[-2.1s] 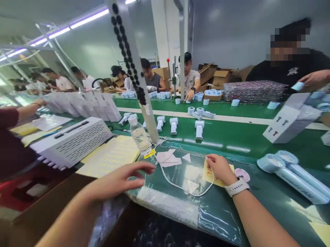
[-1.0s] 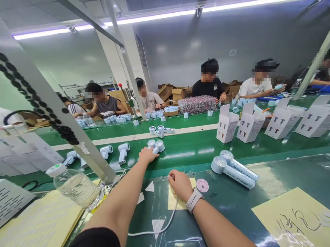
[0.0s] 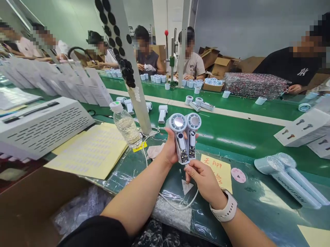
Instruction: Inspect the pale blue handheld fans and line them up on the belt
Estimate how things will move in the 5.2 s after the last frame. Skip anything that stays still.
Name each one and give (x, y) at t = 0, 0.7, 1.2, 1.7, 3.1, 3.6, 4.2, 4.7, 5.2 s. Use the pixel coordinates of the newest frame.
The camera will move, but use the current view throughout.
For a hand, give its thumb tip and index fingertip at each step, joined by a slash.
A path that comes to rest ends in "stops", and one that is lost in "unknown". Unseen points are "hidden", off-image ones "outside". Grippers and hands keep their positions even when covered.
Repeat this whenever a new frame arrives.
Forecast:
pale blue handheld fan: (180, 137) (174, 135) (177, 134) (191, 132) (192, 136) (195, 138) (194, 141) (201, 142) (199, 143)
pale blue handheld fan: (192, 134) (187, 131) (187, 129) (220, 142) (216, 146) (217, 144) (219, 145) (221, 146) (223, 153)
white charging cable: (180, 209) (181, 204) (184, 204) (183, 194) stops
left hand: (166, 126)/(184, 138) (161, 126)/(182, 138) (165, 127)/(184, 132) (191, 130)/(196, 135) (198, 145)/(197, 137) (202, 146)/(199, 140) (199, 137)/(192, 140) (199, 141)/(195, 138) (196, 136)/(205, 149)
right hand: (183, 164)/(187, 173) (192, 157)/(192, 169) (198, 156)/(197, 166) (206, 153)/(210, 148) (212, 151)/(210, 148) (214, 149)/(213, 146) (224, 143)/(213, 148) (229, 144)/(218, 143) (227, 147)/(218, 150)

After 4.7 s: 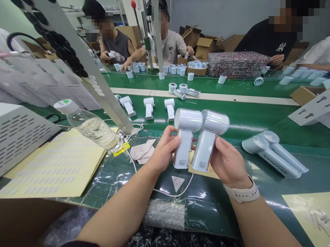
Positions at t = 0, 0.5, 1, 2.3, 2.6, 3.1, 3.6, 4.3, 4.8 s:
pale blue handheld fan: (185, 137) (182, 139) (188, 138) (189, 138) (188, 139) (187, 163) (140, 128) (151, 139) (167, 137)
pale blue handheld fan: (208, 139) (210, 146) (214, 143) (212, 144) (212, 143) (220, 165) (281, 146) (320, 162) (221, 141)
left hand: (182, 137)/(180, 133) (178, 132)/(191, 144) (187, 145)/(188, 133) (189, 142)/(185, 135) (191, 146)/(189, 135) (186, 150)/(195, 144) (160, 138)/(159, 125) (170, 150)/(169, 139) (174, 137)/(180, 139)
right hand: (215, 135)/(204, 135) (214, 138)/(205, 143) (222, 135)/(213, 131) (214, 138)/(211, 132) (215, 137)/(209, 133) (202, 170)/(206, 147) (246, 149)/(247, 142) (242, 151)/(247, 141) (209, 147)/(210, 128)

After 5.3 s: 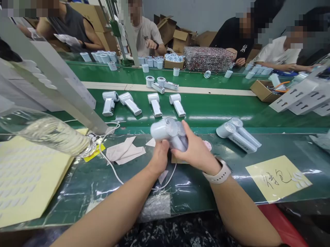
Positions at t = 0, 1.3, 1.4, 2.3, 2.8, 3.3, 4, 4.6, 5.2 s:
pale blue handheld fan: (177, 136) (226, 138) stops
pale blue handheld fan: (155, 104) (157, 109) (155, 110) (131, 127) (134, 130) (132, 130) (130, 130) (141, 129) (163, 132)
pale blue handheld fan: (177, 104) (167, 107) (165, 108) (144, 121) (147, 123) (145, 123) (145, 122) (154, 125) (178, 119)
white charging cable: (158, 189) (158, 189) (158, 189) (160, 198) (157, 199) (155, 203) (152, 199) (157, 196) (157, 187)
right hand: (172, 151)/(183, 121) (161, 116)/(166, 119) unknown

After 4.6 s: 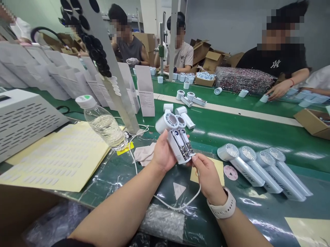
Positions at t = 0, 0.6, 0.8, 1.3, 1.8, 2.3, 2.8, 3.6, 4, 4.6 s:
pale blue handheld fan: (173, 137) (196, 145) (184, 136) (185, 137) (184, 136) (184, 137) (186, 138) (187, 142) stops
pale blue handheld fan: (184, 135) (209, 135) (214, 142) (210, 146) (210, 145) (206, 150) (205, 148) (211, 148) (212, 148) (216, 152)
white charging cable: (176, 209) (176, 199) stops
left hand: (167, 128)/(180, 133) (191, 150)/(194, 144) (185, 134)/(186, 137) (192, 150)/(190, 137) (192, 149)/(190, 135) (191, 147)/(189, 136) (192, 147)/(191, 137) (187, 138)/(187, 138) (191, 144)/(188, 139) (189, 142)/(194, 142)
right hand: (191, 156)/(189, 166) (202, 152)/(201, 142) (204, 150)/(208, 144) (202, 154)/(204, 146) (203, 156)/(203, 146) (202, 155)/(200, 150) (200, 153)/(200, 146) (219, 143)/(207, 146) (219, 144)/(209, 143) (223, 147)/(215, 147)

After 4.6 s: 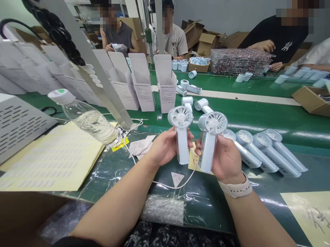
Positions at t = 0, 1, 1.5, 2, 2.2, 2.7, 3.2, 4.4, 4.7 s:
pale blue handheld fan: (181, 132) (190, 136) (188, 160) (148, 129) (154, 151) (141, 128) (150, 132) (181, 142) (171, 135)
pale blue handheld fan: (210, 139) (210, 140) (231, 161) hidden hidden hidden (260, 141) (193, 154) (188, 146)
left hand: (181, 131)/(187, 131) (187, 137)/(185, 132) (191, 155)/(201, 145) (154, 138)/(162, 127) (172, 146)/(168, 131) (163, 141)/(162, 135) (189, 145)/(181, 132) (174, 125)/(192, 132) (157, 122)/(187, 125)
right hand: (217, 133)/(209, 134) (217, 132)/(210, 126) (210, 165)/(216, 140) (271, 164)/(270, 152) (256, 153)/(253, 142) (265, 173)/(253, 169) (234, 145)/(228, 139) unknown

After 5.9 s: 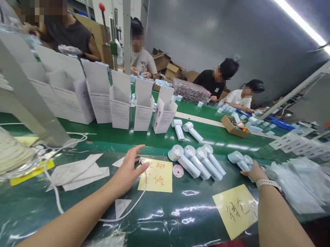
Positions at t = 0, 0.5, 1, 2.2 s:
pale blue handheld fan: (238, 161) (240, 170) stops
pale blue handheld fan: (178, 128) (178, 128) hidden (97, 151)
pale blue handheld fan: (192, 131) (191, 133) hidden (117, 146)
white charging cable: (116, 220) (116, 220) (116, 220) (112, 246)
left hand: (148, 160)/(144, 147) (143, 168)/(144, 151) (147, 171)/(150, 158) (83, 134)/(118, 142)
right hand: (245, 169)/(251, 158) (184, 134)/(185, 134) unknown

